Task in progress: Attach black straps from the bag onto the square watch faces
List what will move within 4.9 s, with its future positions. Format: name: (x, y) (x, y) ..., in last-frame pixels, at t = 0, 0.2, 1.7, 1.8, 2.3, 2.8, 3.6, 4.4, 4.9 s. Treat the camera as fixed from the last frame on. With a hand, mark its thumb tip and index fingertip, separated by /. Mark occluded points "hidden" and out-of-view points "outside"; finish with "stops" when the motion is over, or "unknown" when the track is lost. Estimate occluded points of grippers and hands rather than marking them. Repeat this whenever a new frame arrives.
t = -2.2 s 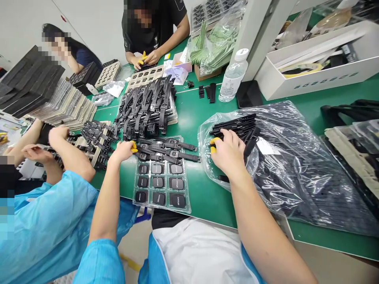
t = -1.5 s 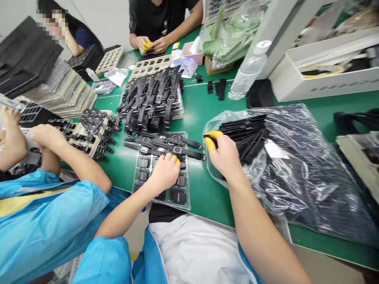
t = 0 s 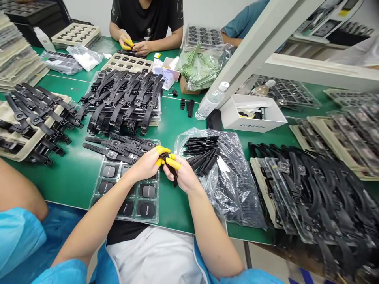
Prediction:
left hand: (159, 160)/(171, 153) (159, 159)/(170, 153) (158, 158)/(170, 151) (158, 158)/(170, 150) (159, 158)/(172, 151) (162, 160)/(172, 151) (164, 157)/(165, 150) (161, 154)/(167, 144) (157, 158)/(171, 151)
right hand: (166, 158)/(166, 162) (166, 158)/(166, 162) (167, 157)/(167, 160) (168, 156)/(168, 160) (170, 154)/(171, 160) (168, 155)/(170, 161) (170, 152)/(167, 159) (165, 156)/(165, 160) (166, 158)/(167, 161)

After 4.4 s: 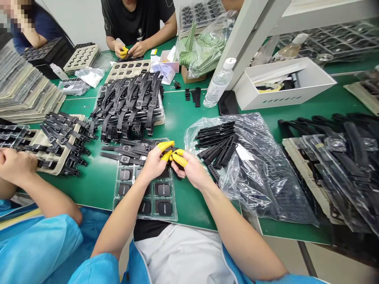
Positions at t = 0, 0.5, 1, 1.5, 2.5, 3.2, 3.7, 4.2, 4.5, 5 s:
square black watch face: (169, 151) (172, 154) (174, 152) (172, 155) (159, 173) stops
square black watch face: (143, 173) (143, 173) (143, 173) (143, 173) (143, 173) (143, 173) (142, 175) (157, 150) (168, 156) (167, 157)
black watch strap: (176, 163) (175, 168) (176, 166) (173, 170) (168, 180) stops
black watch strap: hidden hidden hidden hidden hidden (207, 141) (206, 136) (189, 155) (177, 168) (178, 168)
left hand: (170, 153)/(174, 142) (166, 157)/(178, 148) (170, 157)/(179, 147) (171, 158)/(178, 148) (142, 166)/(148, 168) (139, 178)/(140, 173) (140, 175)/(140, 175) (158, 152)/(160, 145) (162, 161)/(175, 150) (162, 161)/(175, 150)
right hand: (171, 155)/(173, 158) (173, 157)/(175, 159) (175, 154)/(177, 157) (173, 155)/(176, 159) (175, 178)/(176, 177) (206, 151)/(198, 143) (201, 144)/(195, 139) unknown

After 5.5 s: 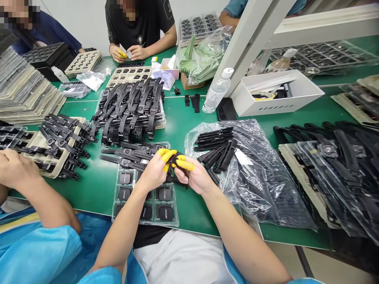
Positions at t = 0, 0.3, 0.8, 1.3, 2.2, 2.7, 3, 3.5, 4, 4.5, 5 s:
square black watch face: (172, 159) (175, 159) (171, 158) (137, 149) (171, 159) (169, 159) (171, 160) (173, 156) (172, 158) (159, 151) (140, 169)
black watch strap: (181, 170) (180, 167) (181, 168) (158, 160) (176, 170) (176, 172) (178, 172) (179, 173) (177, 172) (167, 153) (143, 169)
left hand: (166, 163)/(177, 151) (170, 165)/(177, 153) (170, 163)/(174, 153) (145, 146)/(143, 146) (164, 164)/(177, 153) (164, 163)/(176, 153) (167, 164)/(178, 152) (169, 165)/(176, 155) (169, 165)/(177, 152) (158, 151)/(158, 136) (127, 168)/(133, 165)
right hand: (176, 161)/(176, 164) (176, 160)/(178, 164) (176, 158)/(177, 164) (168, 163)/(169, 173) (168, 165)/(171, 169) (170, 162)/(174, 167) (174, 159)/(176, 163) (172, 161)/(176, 165) (172, 159)/(174, 163) (170, 160)/(168, 158) (158, 179)/(157, 177)

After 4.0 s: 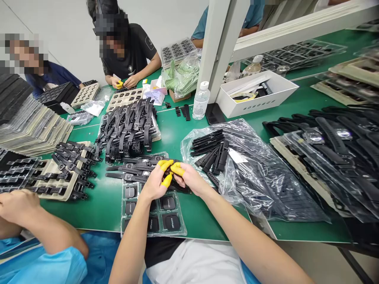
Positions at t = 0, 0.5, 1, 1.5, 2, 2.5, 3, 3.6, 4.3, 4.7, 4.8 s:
square black watch face: (170, 167) (157, 163) (143, 182) (146, 188) (146, 187) (146, 187) hidden hidden hidden hidden hidden
square black watch face: (130, 192) (130, 192) (130, 192) (130, 192) (130, 192) (129, 192) (159, 164) (170, 168) (172, 167) stops
black watch strap: (177, 181) (165, 163) (146, 182) (149, 189) (151, 188) (151, 188) hidden hidden hidden hidden hidden
black watch strap: hidden hidden hidden hidden (201, 151) (197, 149) (175, 164) (179, 180) (182, 175) stops
left hand: (168, 174)/(174, 162) (156, 163)/(154, 149) (130, 182)/(136, 179) (135, 185)/(137, 182) (127, 200)/(130, 193) (128, 196)/(129, 195) (161, 168)/(160, 162) (166, 173)/(177, 163) (170, 171)/(177, 160) (172, 170)/(177, 162) (172, 171)/(178, 164)
right hand: (169, 168)/(172, 172) (168, 169)/(167, 168) (160, 189)/(160, 187) (161, 191)/(162, 189) (200, 159)/(193, 152) (194, 155)/(190, 150) (174, 165)/(174, 164) (169, 172)/(174, 178) (173, 165)/(178, 171) (173, 165)/(178, 165) (173, 165)/(178, 164)

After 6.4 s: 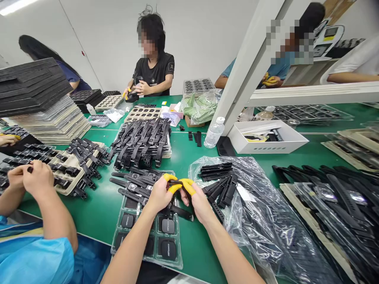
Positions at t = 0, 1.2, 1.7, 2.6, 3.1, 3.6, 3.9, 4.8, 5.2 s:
square black watch face: (174, 184) (150, 173) (157, 173) (179, 185) (179, 185) (182, 189) (180, 190) (169, 174) (171, 175)
black watch strap: (185, 196) (166, 187) (172, 189) (182, 203) (186, 200) (186, 206) (185, 206) (178, 179) (179, 177)
left hand: (177, 185)/(177, 181) (161, 170)/(151, 169) (164, 171)/(159, 170) (175, 190)/(185, 182) (178, 190)/(186, 180) (179, 195)/(185, 184) (179, 194)/(186, 184) (175, 176)/(170, 165) (175, 178)/(169, 167)
right hand: (182, 181)/(182, 185) (174, 192)/(176, 198) (178, 187)/(181, 192) (180, 188)/(183, 192) (182, 186)/(186, 192) (179, 192)/(184, 195) (179, 192)/(185, 198) (178, 186)/(178, 185) (182, 182)/(182, 181)

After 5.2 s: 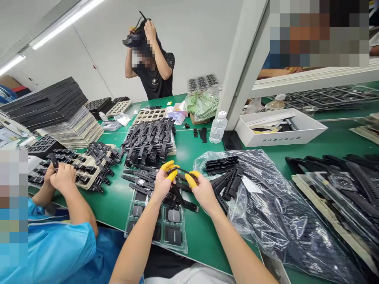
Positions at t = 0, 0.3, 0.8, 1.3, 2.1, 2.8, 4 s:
square black watch face: (175, 170) (183, 172) (166, 182) (140, 197) (141, 193) stops
black watch strap: (184, 172) (191, 171) (177, 181) (147, 200) (145, 195) stops
left hand: (179, 171)/(173, 162) (184, 178)/(179, 163) (146, 183)/(152, 181) (122, 196)/(129, 192) (133, 190)/(134, 190) (131, 185)/(130, 183) (173, 220)/(173, 220)
right hand: (185, 175)/(186, 175) (199, 168)/(198, 171) (200, 169)/(199, 170) (209, 175)/(205, 168) (208, 174)/(205, 171) (208, 174)/(206, 171) (204, 177)/(201, 173)

